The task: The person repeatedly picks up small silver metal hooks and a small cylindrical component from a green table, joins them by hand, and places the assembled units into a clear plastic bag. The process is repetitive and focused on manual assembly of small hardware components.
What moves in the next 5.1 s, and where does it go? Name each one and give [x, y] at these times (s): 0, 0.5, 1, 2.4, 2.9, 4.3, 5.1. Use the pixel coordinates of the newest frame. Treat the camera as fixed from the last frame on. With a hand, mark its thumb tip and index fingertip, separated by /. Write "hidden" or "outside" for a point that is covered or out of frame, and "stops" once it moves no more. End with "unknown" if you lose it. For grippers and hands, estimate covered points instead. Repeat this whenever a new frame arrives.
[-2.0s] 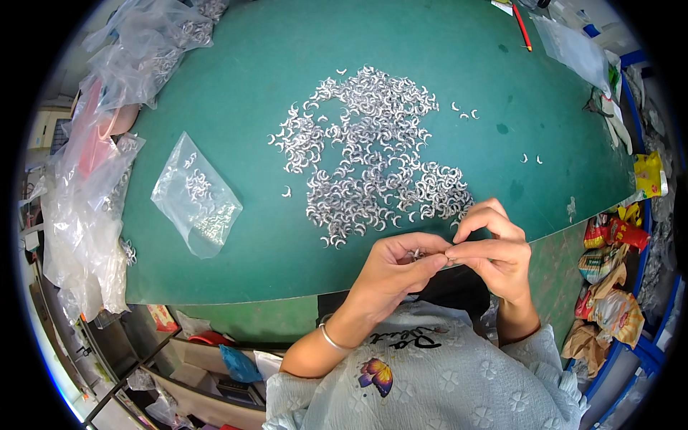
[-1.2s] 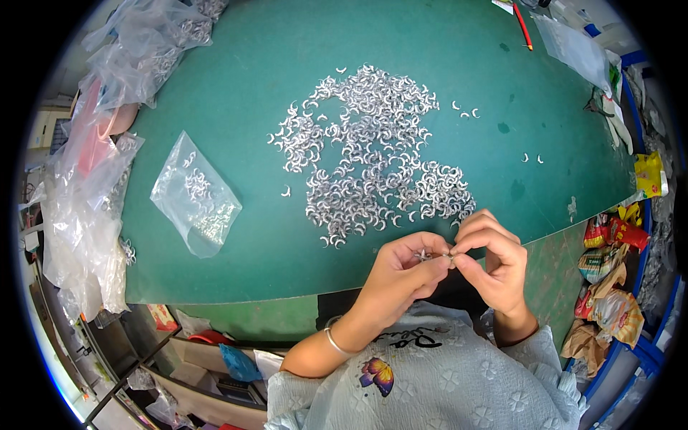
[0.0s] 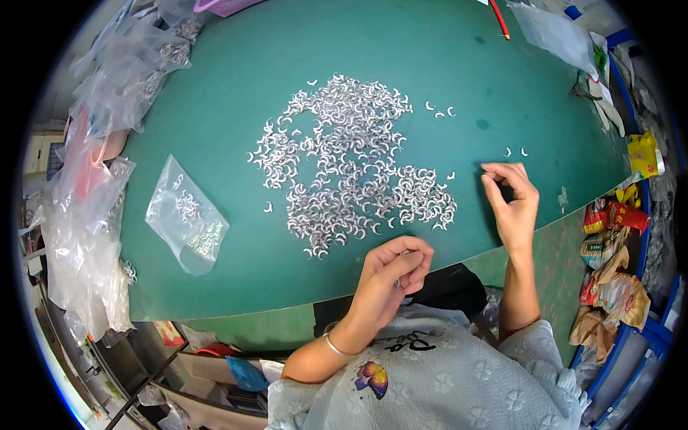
handful of silver metal hooks: [401, 279] [403, 270] hidden [401, 262] [404, 255] [401, 256] [395, 265]
curved silver metal hook: hidden hidden hidden [431, 242] [435, 234] [432, 236] [414, 240]
tiny silver metal component: hidden hidden hidden [447, 185] [447, 185] [455, 179] [410, 248]
left hand: [418, 253]/[431, 254] [411, 240]/[432, 238] [423, 239]/[436, 237] [428, 249]/[432, 245] [431, 241]/[436, 237] [429, 242]/[433, 238] [417, 247]/[422, 239]
right hand: [481, 181]/[483, 169] [509, 178]/[512, 178] [531, 187]/[534, 183] [458, 189]/[458, 181] [458, 184]/[458, 176] [463, 184]/[466, 173] [421, 237]/[418, 234]

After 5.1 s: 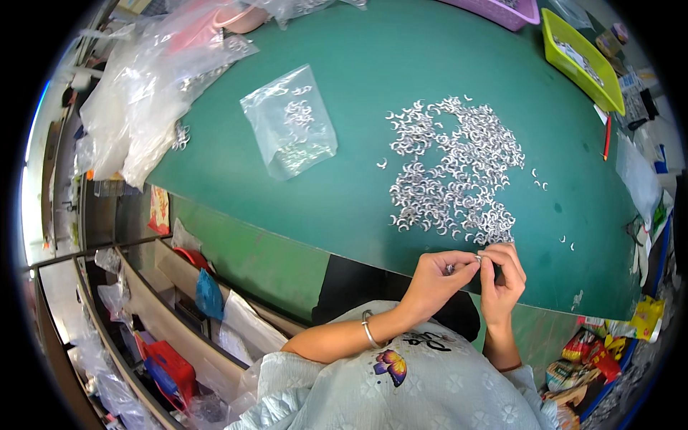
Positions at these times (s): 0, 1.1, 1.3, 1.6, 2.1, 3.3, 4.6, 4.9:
small clear zip bag of metal parts: hidden outside outside outside outside [161, 218] [201, 180] [193, 183]
left hand: [476, 263]/[481, 260] [197, 388]/[200, 378] outside [223, 411]/[223, 403] [251, 359]/[256, 362] [157, 339]/[156, 323] [172, 191]/[178, 184] [176, 199]/[180, 192]
right hand: [482, 258]/[483, 254] [331, 292]/[326, 286] [319, 290]/[314, 283] [258, 336]/[252, 337] outside [185, 201]/[189, 212] [189, 184]/[198, 179] [185, 181]/[195, 180]

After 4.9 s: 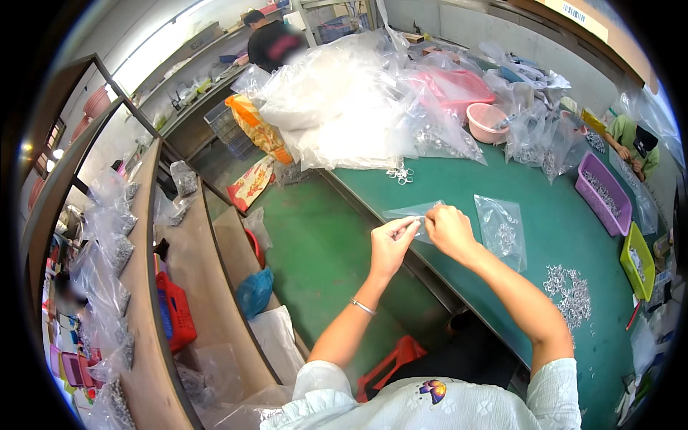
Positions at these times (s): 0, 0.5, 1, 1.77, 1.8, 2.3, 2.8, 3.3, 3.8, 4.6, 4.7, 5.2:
small clear zip bag of metal parts: [419, 221] [428, 215] [444, 219] [439, 170] [441, 171] [431, 175] stops
handful of silver metal hooks: hidden hidden hidden hidden hidden [513, 346] [523, 346] [532, 346] [541, 346] [545, 349] [544, 349] [540, 353]
curved silver metal hook: hidden hidden hidden hidden hidden hidden hidden [567, 345] [555, 353] [560, 356] [559, 356] [551, 351]
left hand: [417, 224]/[418, 221] [430, 211]/[427, 208] [442, 209]/[441, 203] [406, 169]/[406, 166] [413, 184]/[415, 181] [525, 340]/[531, 336] [539, 347]/[544, 349] [545, 345]/[548, 345] [551, 354]/[555, 349] [553, 359]/[559, 353] [553, 359]/[558, 353] [549, 350]/[550, 348]
right hand: [431, 219]/[433, 224] [439, 208]/[440, 211] [453, 201]/[452, 203] [443, 177]/[438, 171] [447, 190]/[442, 183] [559, 344]/[565, 336] [560, 344]/[565, 340] [567, 348]/[570, 343] [562, 352]/[568, 346] [561, 358]/[568, 352] [561, 357]/[567, 353] [562, 338]/[567, 336]

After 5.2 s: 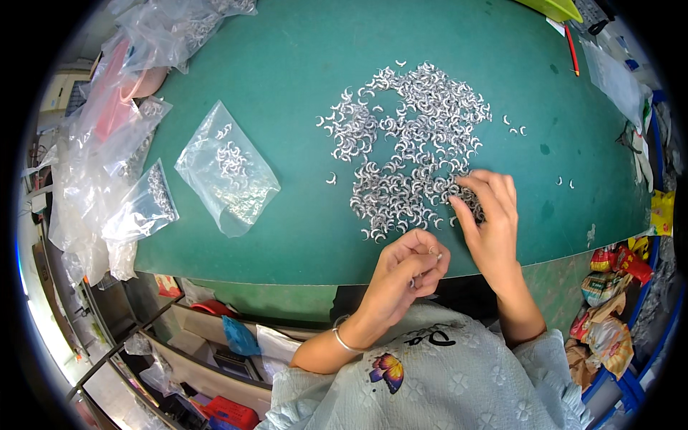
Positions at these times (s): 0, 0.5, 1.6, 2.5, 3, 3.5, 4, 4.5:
handful of silver metal hooks: [415, 282] [419, 266] [407, 267] [422, 278] [451, 286] [454, 290] [422, 257] [420, 257]
curved silver metal hook: hidden hidden [448, 257] [470, 270] [508, 284] [511, 291] [565, 193] [563, 188]
left hand: [433, 257]/[434, 254] [423, 239]/[443, 239] [443, 264]/[442, 255] [460, 276]/[463, 264] [493, 286]/[502, 272] [499, 290]/[509, 276] [454, 253]/[455, 235] [448, 251]/[451, 236]
right hand: [457, 198]/[464, 189] [451, 190]/[453, 183] [451, 261]/[453, 250] [471, 270]/[477, 262] [499, 278]/[511, 273] [506, 284]/[516, 278] [563, 199]/[566, 195] [496, 209]/[504, 198]

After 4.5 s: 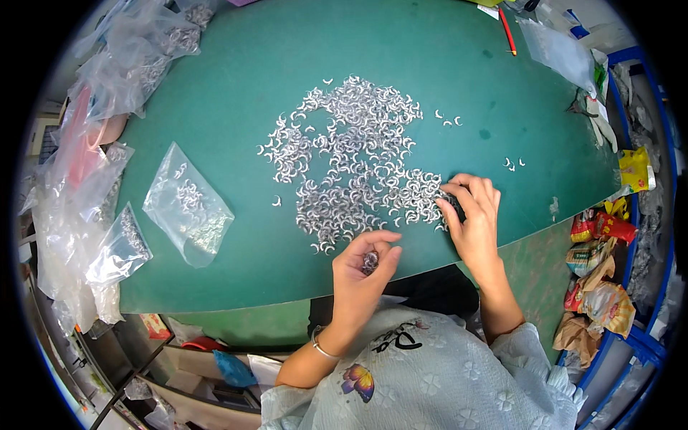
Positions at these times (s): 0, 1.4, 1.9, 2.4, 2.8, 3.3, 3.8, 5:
handful of silver metal hooks: [370, 261] [381, 267] [381, 281] [387, 276] [391, 281] [389, 271] [386, 261] [401, 267]
curved silver metal hook: hidden hidden hidden hidden hidden [438, 195] [423, 245] hidden
left hand: [397, 251]/[396, 236] [418, 259]/[416, 247] [420, 265]/[421, 250] [424, 266]/[423, 255] [409, 249]/[415, 253] [400, 241]/[413, 232] [418, 254]/[417, 241] [405, 244]/[420, 238]
right hand: [443, 202]/[448, 190] [428, 251]/[431, 235] [427, 263]/[431, 251] [429, 261]/[434, 252] [444, 199]/[445, 188] [442, 200]/[444, 194] [425, 247]/[430, 233] [448, 195]/[445, 181]

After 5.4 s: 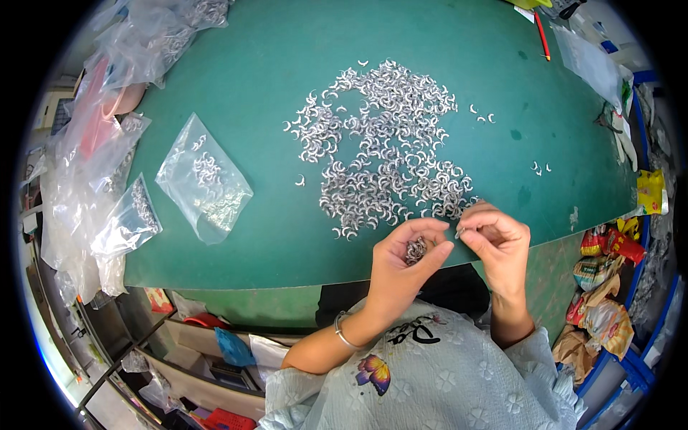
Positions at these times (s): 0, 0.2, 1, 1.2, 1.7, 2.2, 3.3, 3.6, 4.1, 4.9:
handful of silver metal hooks: [415, 250] [415, 254] [414, 261] [417, 256] [408, 270] [413, 253] [402, 275] [415, 270] [404, 275] [407, 274]
curved silver metal hook: [458, 233] [454, 241] [456, 249] [455, 247] hidden hidden hidden hidden hidden hidden
curved silver metal hook: hidden hidden hidden hidden hidden [450, 240] [455, 260] [453, 263] [413, 255] hidden
left hand: [445, 246]/[445, 228] [448, 253]/[449, 238] [447, 256]/[450, 247] [444, 253]/[447, 249] [424, 244]/[431, 241] [445, 252]/[448, 229] [448, 265]/[449, 252] [449, 270]/[448, 259] [416, 258]/[424, 260] [419, 247]/[435, 234]
right hand: [459, 236]/[462, 222] [455, 244]/[458, 233] [459, 251]/[463, 243] [456, 252]/[458, 242] [473, 186]/[475, 176] [456, 238]/[451, 229] [455, 263]/[461, 253] [454, 264]/[461, 255] [464, 227]/[476, 198] [468, 192]/[469, 185]

